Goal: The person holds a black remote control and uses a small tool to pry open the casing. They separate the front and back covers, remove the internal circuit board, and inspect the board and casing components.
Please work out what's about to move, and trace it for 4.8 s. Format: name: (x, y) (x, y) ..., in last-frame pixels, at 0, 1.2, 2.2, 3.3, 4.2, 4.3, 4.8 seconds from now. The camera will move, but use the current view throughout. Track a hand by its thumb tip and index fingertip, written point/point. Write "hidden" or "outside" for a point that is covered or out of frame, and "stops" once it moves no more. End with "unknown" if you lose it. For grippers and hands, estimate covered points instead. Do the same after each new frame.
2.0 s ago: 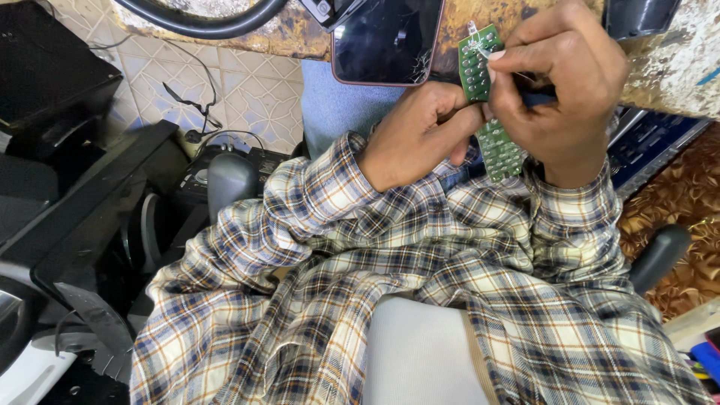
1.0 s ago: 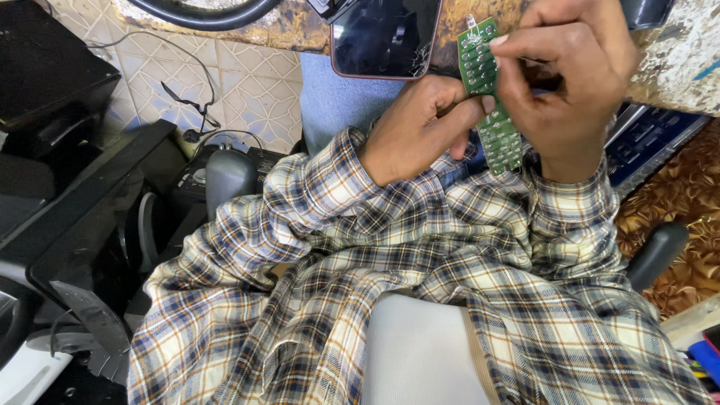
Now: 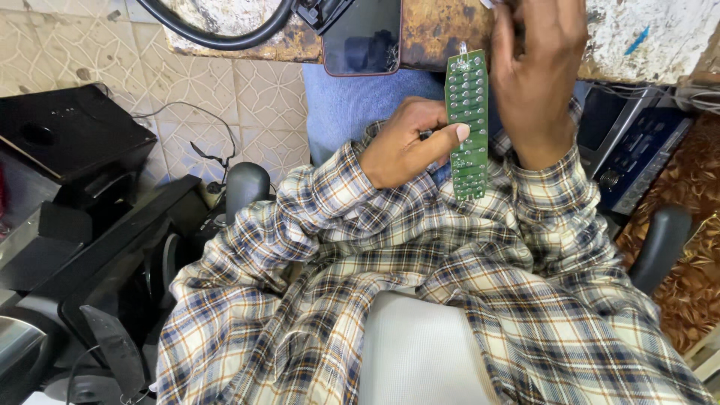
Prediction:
green circuit board: (468, 124) (464, 136) (446, 114) (462, 162) (514, 177) (506, 176) (465, 173)
left hand: (468, 127)/(440, 159) (465, 138)/(432, 150) (441, 112)/(469, 89) (449, 148)/(473, 177) (534, 147)/(540, 130) (524, 149)/(529, 131) (475, 139)/(481, 124)
right hand: (502, 1)/(513, 20) (464, 87)/(477, 79) (490, 163)/(487, 115) (491, 138)/(478, 147) (519, 161)/(507, 165) (512, 159)/(500, 165) (479, 157)/(471, 160)

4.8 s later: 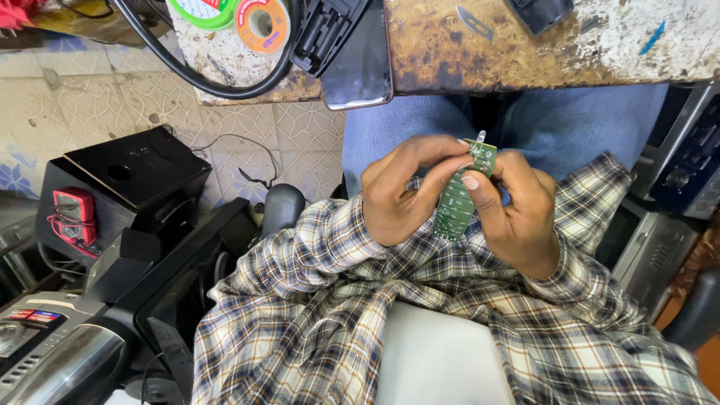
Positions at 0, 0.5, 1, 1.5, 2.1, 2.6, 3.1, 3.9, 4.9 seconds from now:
green circuit board: (461, 191) (454, 182) (456, 181) (458, 180) (461, 169) stops
left hand: (464, 159)/(465, 144) (455, 146)/(453, 135) (455, 153)/(451, 135) (456, 145)/(457, 133) (458, 141)/(458, 133) (458, 144)/(459, 121) (453, 130)/(454, 120) (457, 132)/(455, 124) (463, 138)/(451, 123)
right hand: (479, 173)/(474, 176) (462, 160)/(466, 164) (468, 164)/(465, 156) (469, 162)/(467, 158) (472, 150)/(474, 149) (473, 151)/(474, 149) (463, 151)/(469, 152) (462, 151)/(472, 153) (470, 150)/(475, 155)

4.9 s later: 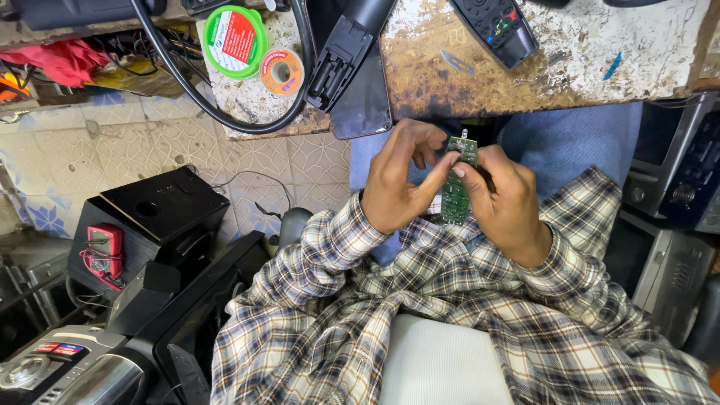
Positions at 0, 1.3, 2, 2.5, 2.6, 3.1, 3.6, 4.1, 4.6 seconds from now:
green circuit board: (458, 181) (451, 173) (457, 177) (470, 181) (455, 177) (447, 152) (451, 154) (473, 138) (418, 159)
clear plastic button film: hidden hidden (456, 163) (460, 161) (448, 160) (452, 152) (459, 159) (472, 133) (419, 159)
left hand: (453, 153)/(441, 140) (439, 144)/(435, 144) (452, 157)/(454, 162) (444, 160)/(440, 164) (433, 150)/(426, 153) (440, 158)/(442, 165) (452, 176)/(452, 185) (393, 149)/(391, 111) (397, 127)/(450, 149)
right hand: (464, 166)/(470, 171) (448, 172)/(458, 177) (456, 165)/(461, 179) (455, 169)/(451, 174) (449, 185)/(439, 180) (454, 170)/(441, 174) (456, 174)/(442, 175) (473, 165)/(457, 163) (439, 169)/(439, 167)

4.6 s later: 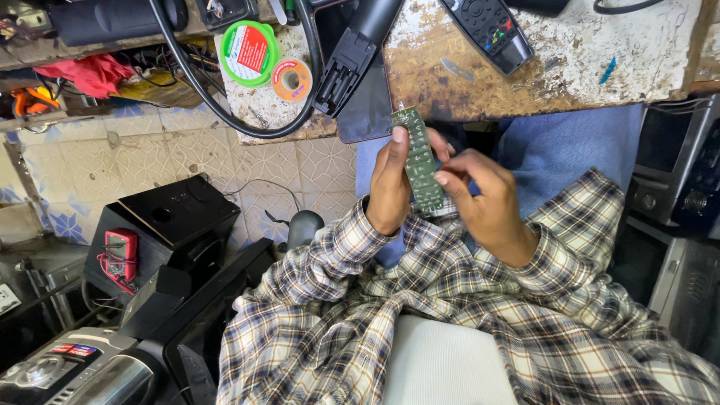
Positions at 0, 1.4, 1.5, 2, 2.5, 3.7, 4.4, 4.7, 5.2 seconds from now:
green circuit board: (419, 161) (414, 161) (419, 162) (394, 146) (412, 167) (367, 156) (357, 149) (320, 136) (305, 141)
clear plastic button film: (420, 161) (415, 160) (419, 162) (410, 156) (424, 191) (403, 201) (403, 205) (395, 216) (453, 209)
left hand: (398, 130)/(449, 150) (396, 123)/(435, 138) (400, 125)/(441, 143) (388, 134)/(420, 115) (418, 153)/(445, 148) (348, 122)/(382, 122) (335, 118)/(371, 115) (286, 104)/(323, 101) (260, 104)/(294, 105)
right hand: (439, 171)/(440, 169) (425, 162)/(429, 164) (426, 164)/(431, 165) (427, 174)/(438, 163) (426, 175)/(423, 194) (420, 216)/(429, 247) (422, 222)/(430, 251) (430, 243)/(433, 269) (466, 233)/(452, 228)

